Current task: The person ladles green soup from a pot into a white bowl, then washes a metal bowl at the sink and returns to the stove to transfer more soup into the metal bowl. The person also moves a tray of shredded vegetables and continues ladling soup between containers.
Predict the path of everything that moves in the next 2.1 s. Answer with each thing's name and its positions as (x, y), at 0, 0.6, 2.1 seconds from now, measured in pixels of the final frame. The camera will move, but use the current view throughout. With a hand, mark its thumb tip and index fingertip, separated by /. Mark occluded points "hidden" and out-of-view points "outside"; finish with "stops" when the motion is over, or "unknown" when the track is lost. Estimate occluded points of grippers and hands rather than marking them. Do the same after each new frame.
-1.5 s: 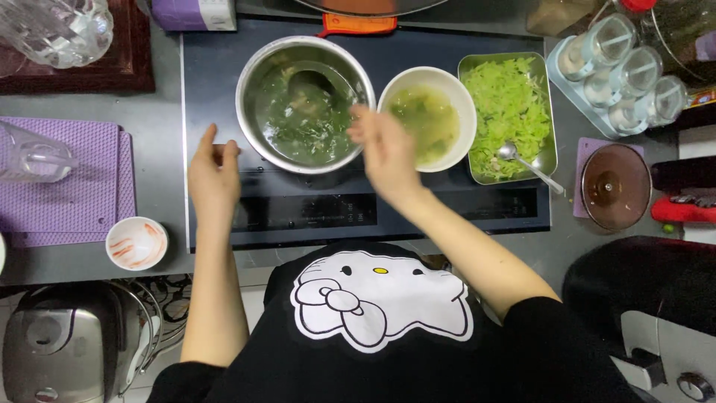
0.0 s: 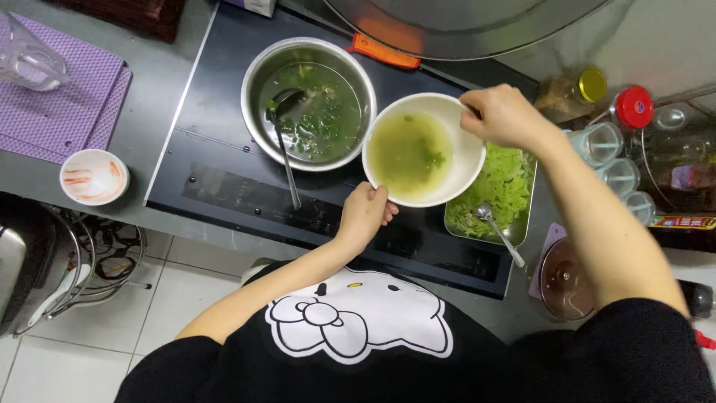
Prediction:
large white bowl: (424, 150) (397, 107) outside
left hand: (384, 188)/(386, 200) (360, 166)/(373, 178) (430, 357)/(432, 337)
right hand: (464, 116)/(461, 108) (421, 64)/(434, 47) outside

